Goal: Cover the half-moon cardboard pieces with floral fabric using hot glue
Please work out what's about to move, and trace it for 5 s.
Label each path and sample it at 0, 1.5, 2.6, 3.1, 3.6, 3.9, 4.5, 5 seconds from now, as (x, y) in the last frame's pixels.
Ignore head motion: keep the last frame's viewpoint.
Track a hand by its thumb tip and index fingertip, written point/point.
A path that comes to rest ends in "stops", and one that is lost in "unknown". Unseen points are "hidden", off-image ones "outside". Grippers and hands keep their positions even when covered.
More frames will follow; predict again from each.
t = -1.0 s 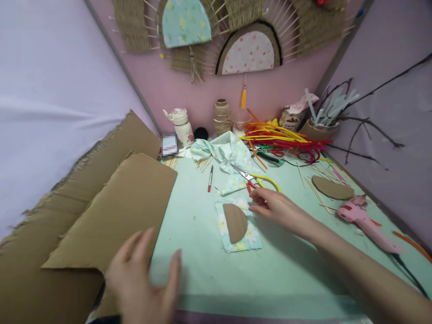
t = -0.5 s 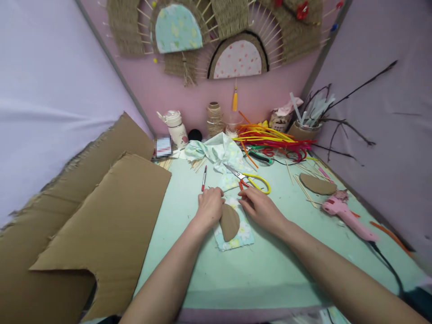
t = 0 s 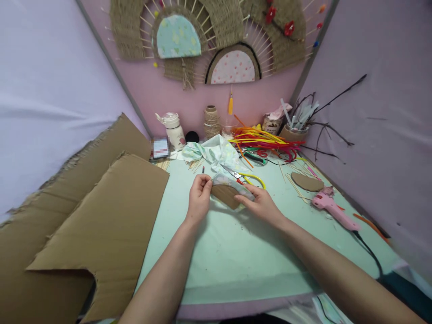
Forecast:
half-moon cardboard piece: (226, 195) (232, 204) (212, 206) (209, 207) (205, 208) stops
floral fabric square: (228, 184) (235, 211) (253, 187) (241, 209) (236, 200) (268, 180) (277, 179) (265, 198)
floral fabric square: hidden hidden hidden hidden (228, 202) (223, 191) (216, 196) (176, 198)
left hand: (212, 180)/(212, 182) (227, 189)/(224, 188) (220, 203)/(209, 183) (230, 194)/(229, 192) (225, 185)/(235, 187) (214, 184)/(222, 181) (208, 192)/(212, 186) (204, 198)/(194, 181)
right hand: (236, 196)/(234, 193) (246, 190)/(249, 193) (268, 177)/(274, 181) (252, 188)/(258, 190) (241, 191)/(245, 194) (287, 167)/(277, 168) (297, 167)/(284, 163) (280, 186)/(278, 189)

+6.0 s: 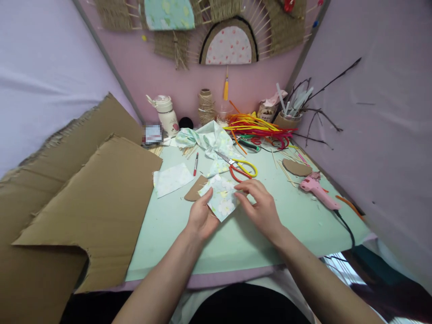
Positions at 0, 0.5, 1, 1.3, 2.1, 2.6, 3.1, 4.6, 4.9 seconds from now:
half-moon cardboard piece: (195, 190) (195, 190) (195, 190) (195, 190) (195, 190) (195, 190) (201, 187) (224, 217) (226, 217)
half-moon cardboard piece: (296, 167) (296, 167) (296, 167) (296, 167) (290, 165) (265, 174) (269, 182) stops
floral fabric square: (221, 197) (222, 197) (236, 211) (229, 208) (234, 198) (229, 214) stops
left hand: (214, 186)/(223, 181) (214, 187)/(226, 182) (223, 197)/(234, 193) (223, 196)/(232, 188) (243, 222)/(241, 205) (233, 229)/(231, 221) (204, 195)/(199, 179) (209, 193)/(211, 185) (211, 202)/(216, 187)
right hand: (238, 192)/(235, 190) (241, 188)/(240, 192) (260, 182)/(259, 168) (229, 249)/(216, 207) (296, 169)/(294, 166) (272, 181)/(270, 174) (243, 203)/(238, 191) (231, 226)/(230, 211) (237, 223)/(228, 201)

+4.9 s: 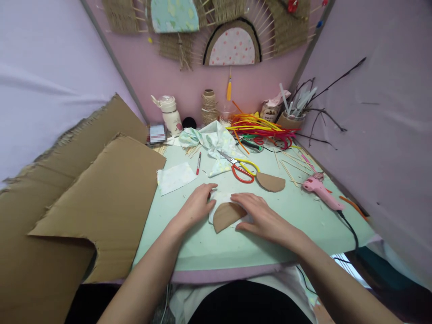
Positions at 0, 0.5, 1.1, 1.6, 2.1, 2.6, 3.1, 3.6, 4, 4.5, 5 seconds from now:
half-moon cardboard piece: (228, 215) (232, 203) (229, 208) (234, 206) (234, 209) (233, 209) (235, 211) (235, 210) (236, 207) (221, 194) (220, 200)
pink hot glue gun: (319, 191) (319, 191) (319, 191) (319, 191) (319, 191) (319, 191) (319, 191) (318, 185) (353, 169) (330, 181) (281, 205)
left hand: (213, 201)/(218, 186) (207, 212)/(210, 191) (209, 219)/(212, 196) (230, 215)/(238, 202) (231, 217)/(238, 200) (221, 207)/(228, 193) (230, 216)/(237, 198) (230, 215)/(236, 198) (231, 213)/(236, 195) (223, 196)/(220, 180) (223, 211)/(220, 183)
right hand: (239, 221)/(230, 200) (238, 212)/(236, 193) (240, 215)/(237, 192) (254, 219)/(247, 206) (253, 220)/(246, 208) (253, 220)/(246, 208) (252, 220)/(246, 208) (315, 190)/(319, 184) (345, 176)/(337, 177) (331, 178)/(314, 182) (286, 209)/(264, 218)

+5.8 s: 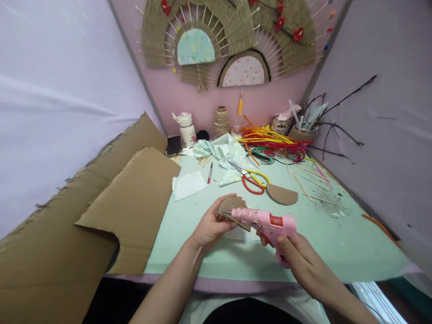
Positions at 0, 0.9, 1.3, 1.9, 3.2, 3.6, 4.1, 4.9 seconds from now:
half-moon cardboard piece: (234, 212) (236, 215) (236, 215) (235, 212) (232, 207) (231, 205) (229, 204) (234, 208)
pink hot glue gun: (270, 225) (274, 220) (278, 218) (283, 218) (287, 224) (288, 226) stops
left hand: (239, 227)/(235, 195) (239, 229)/(237, 197) (238, 229)/(236, 197) (238, 227)/(235, 196) (234, 220)/(229, 191) (234, 218)/(227, 190) (233, 217)/(225, 190) (239, 222)/(232, 194)
right hand: (273, 232)/(262, 243) (277, 224)/(269, 240) (279, 222)/(271, 237) (285, 223)/(277, 238) (288, 228)/(285, 245) (290, 231)/(279, 242) (289, 232)/(284, 249) (287, 234)/(272, 243)

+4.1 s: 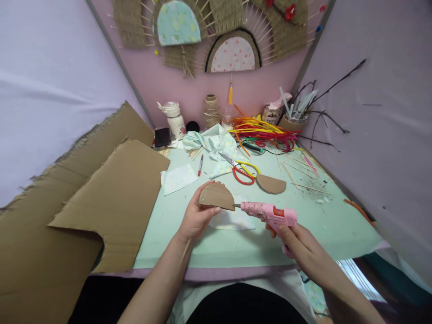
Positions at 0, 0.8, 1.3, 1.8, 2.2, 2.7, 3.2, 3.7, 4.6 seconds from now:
half-moon cardboard piece: (217, 196) (222, 200) (224, 201) (223, 201) (223, 201) (222, 201) (226, 205) (227, 206) (225, 201)
pink hot glue gun: (274, 216) (272, 217) (264, 218) (266, 218) (270, 219) (273, 221) (276, 217) (271, 215) (283, 213)
left hand: (221, 209)/(213, 182) (227, 214)/(220, 186) (231, 219)/(225, 189) (230, 218)/(223, 189) (228, 216)/(221, 187) (227, 215)/(219, 187) (230, 219)/(224, 189) (233, 222)/(227, 191) (228, 215)/(221, 187)
right hand: (275, 221)/(270, 237) (273, 223)/(259, 232) (267, 224)/(258, 238) (269, 224)/(265, 241) (273, 226)/(270, 243) (275, 225)/(274, 244) (278, 223)/(267, 233) (273, 220)/(263, 233) (286, 220)/(272, 225)

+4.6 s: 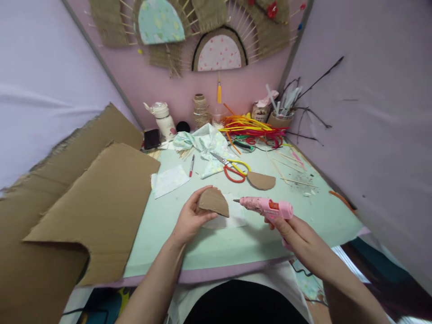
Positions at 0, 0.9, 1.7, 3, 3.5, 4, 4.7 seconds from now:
half-moon cardboard piece: (214, 202) (228, 206) (228, 209) (221, 211) stops
pink hot glue gun: (270, 210) (299, 186) stops
left hand: (217, 215)/(211, 187) (222, 215)/(222, 187) (223, 219)/(226, 190) (201, 224)/(202, 200) (201, 224)/(201, 201) (202, 226)/(203, 203) (215, 223)/(224, 218)
right hand: (272, 216)/(260, 222) (284, 197)/(285, 186) (233, 218)/(226, 201) (232, 217)/(226, 203) (231, 218)/(226, 203) (232, 219)/(227, 203) (235, 221)/(226, 218)

